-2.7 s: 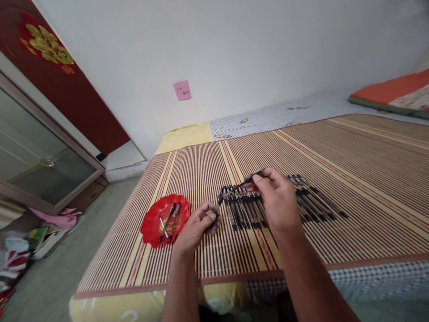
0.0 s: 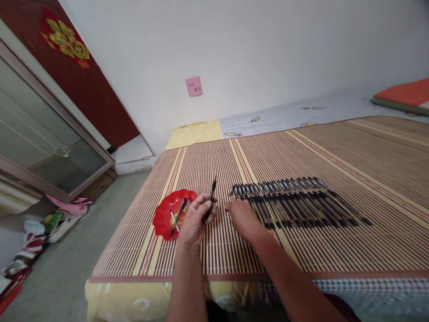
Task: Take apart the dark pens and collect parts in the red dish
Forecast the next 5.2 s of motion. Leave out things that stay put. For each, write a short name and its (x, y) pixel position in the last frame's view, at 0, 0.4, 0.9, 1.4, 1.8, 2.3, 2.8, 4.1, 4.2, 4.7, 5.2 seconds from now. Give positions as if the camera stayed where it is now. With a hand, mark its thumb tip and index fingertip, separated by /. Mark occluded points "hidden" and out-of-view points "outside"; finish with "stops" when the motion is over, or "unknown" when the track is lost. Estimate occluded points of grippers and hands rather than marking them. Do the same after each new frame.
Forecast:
dark pen barrel: (210, 199) (214, 200) (227, 203) (231, 203) (231, 203) (233, 204) stops
small silver pen tip: hidden (226, 205) (250, 180) (245, 185) (245, 186) (246, 189) (251, 189) (248, 189) (249, 188) (247, 189) (247, 190)
left hand: (214, 201)/(213, 200) (217, 201)/(215, 201) (229, 206)/(227, 206) (231, 207)/(229, 207) (231, 208)/(229, 208) (232, 209)/(231, 210) (234, 210)/(230, 209) (233, 208)/(232, 209) (233, 208)/(232, 208) (234, 209)/(232, 210) (236, 213)/(234, 212)
right hand: (232, 210)/(227, 213) (231, 208)/(225, 205) (250, 182)/(250, 177) (246, 186)/(245, 182) (245, 188)/(244, 183) (246, 191)/(244, 187) (254, 180)/(251, 190) (249, 189)/(248, 188) (250, 186)/(249, 189) (248, 188)/(246, 189) (247, 189)/(246, 190)

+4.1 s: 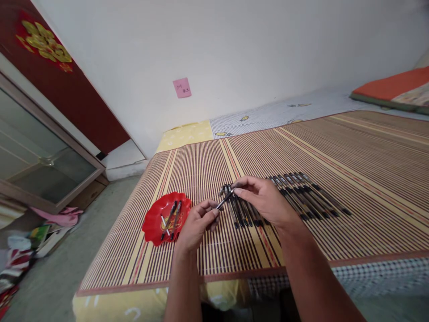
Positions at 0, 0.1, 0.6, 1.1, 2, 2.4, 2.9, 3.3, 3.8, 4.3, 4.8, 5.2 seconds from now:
dark pen barrel: (221, 204) (221, 204) (221, 204) (223, 205) (222, 207) (222, 206) (222, 206) (222, 207) (190, 196) (185, 197) (189, 198) (197, 196)
small silver pen tip: (233, 190) (234, 189) (232, 189) (231, 191) (232, 190) (232, 188) (232, 189) (232, 192) (191, 175) (186, 177) (191, 177) (201, 177)
clear and black pen cap: hidden hidden hidden hidden hidden hidden hidden hidden (221, 191) (216, 208) (208, 218) (222, 204)
left hand: (220, 209)/(219, 210) (219, 209)/(219, 209) (221, 210)/(219, 211) (223, 214)/(221, 213) (224, 213)/(223, 213) (223, 213)/(222, 213) (224, 213)/(223, 214) (224, 213)/(224, 215) (194, 199)/(192, 199) (189, 201)/(188, 201) (192, 200)/(192, 201) (199, 202)/(198, 202)
right hand: (233, 189)/(232, 189) (234, 187)/(234, 189) (232, 188)/(232, 190) (231, 190)/(231, 191) (232, 189)/(229, 188) (232, 185)/(229, 188) (233, 184)/(232, 189) (231, 189)/(229, 190) (230, 196)/(223, 190) (220, 204)/(213, 199) (210, 227)/(208, 220) (222, 209)/(216, 207)

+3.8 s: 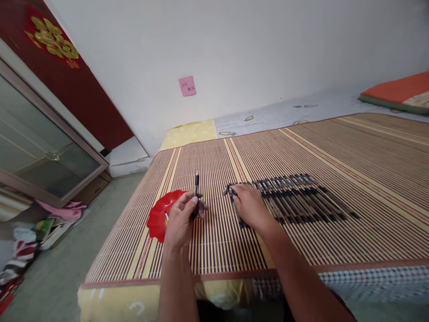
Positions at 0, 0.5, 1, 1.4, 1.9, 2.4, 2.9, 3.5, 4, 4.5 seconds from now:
dark pen barrel: (196, 194) (190, 195) (194, 196) (202, 195) (225, 199) (227, 199) (229, 199) (227, 198) (226, 197) (167, 205)
small silver pen tip: (197, 173) (192, 174) (197, 175) (207, 175) (235, 184) hidden hidden hidden hidden hidden
clear and black pen cap: (226, 191) (220, 207) (212, 217) (227, 203) (255, 170) (243, 179) (240, 180) (235, 182) (234, 181) (172, 194)
left hand: (200, 197)/(198, 197) (195, 198)/(193, 199) (198, 198)/(197, 199) (205, 200)/(203, 200) (226, 207)/(223, 207) (226, 207)/(225, 208) (228, 206)/(228, 210) (226, 204)/(231, 209) (226, 204)/(228, 208) (168, 207)/(172, 212)
right hand: (234, 195)/(228, 189) (225, 203)/(217, 198) (214, 226)/(212, 219) (227, 208)/(221, 205) (254, 172)/(255, 165) (244, 178)/(242, 172) (248, 174)/(239, 166) (245, 190)/(232, 170) (237, 187)/(230, 170) (231, 192)/(226, 184)

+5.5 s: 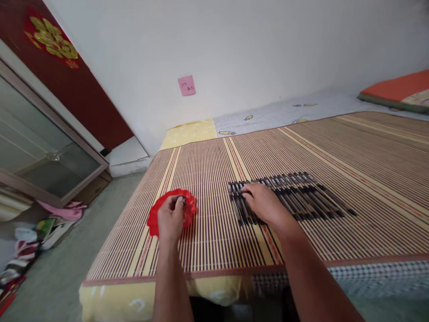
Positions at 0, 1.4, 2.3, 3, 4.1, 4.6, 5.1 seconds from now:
left hand: (182, 197)/(184, 198) (213, 201)/(213, 209) stops
right hand: (244, 194)/(240, 195) (213, 210)/(213, 214) (242, 202)/(233, 199) (238, 201)/(233, 201) (237, 207)/(235, 211) (234, 208)/(234, 210) (234, 211)/(235, 212)

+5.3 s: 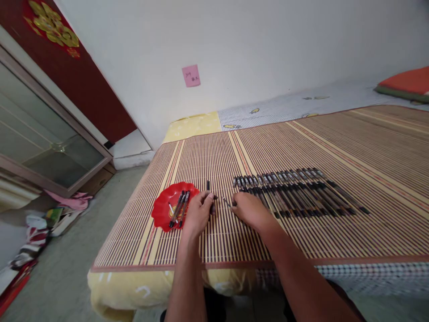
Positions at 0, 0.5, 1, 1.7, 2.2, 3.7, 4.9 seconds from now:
dark pen barrel: (209, 196) (209, 196) (207, 195) (215, 194) (217, 195) (229, 203) (229, 200)
thin ink refill: (229, 204) (231, 209) (228, 199) (229, 179) (234, 182) (257, 165) (235, 180)
left hand: (216, 193)/(215, 203) (215, 193)/(214, 201) (213, 193)/(212, 201) (231, 197)/(228, 196) (235, 201)/(228, 198) (244, 205)/(246, 210) (232, 196)/(240, 202)
right hand: (233, 208)/(235, 207) (240, 215)/(239, 214) (237, 207)/(237, 212) (230, 185)/(230, 186) (235, 183)/(234, 183) (255, 168)/(255, 170) (244, 178)/(240, 180)

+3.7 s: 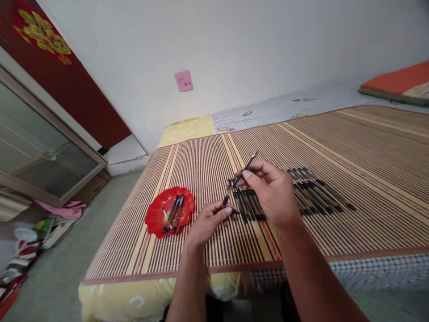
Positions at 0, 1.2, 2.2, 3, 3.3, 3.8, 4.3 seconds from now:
thin ink refill: (245, 168) (225, 184) hidden hidden hidden hidden hidden
left hand: (235, 208)/(237, 213) (223, 200)/(231, 205) (221, 201)/(224, 198) (226, 204)/(229, 200) (226, 204)/(229, 201) (230, 206)/(233, 204) (230, 205)/(233, 203)
right hand: (243, 171)/(243, 173) (233, 181)/(230, 184) (236, 179)/(227, 173) (237, 175)/(227, 170) (235, 177)/(226, 172) (231, 181)/(227, 178) (236, 176)/(227, 174)

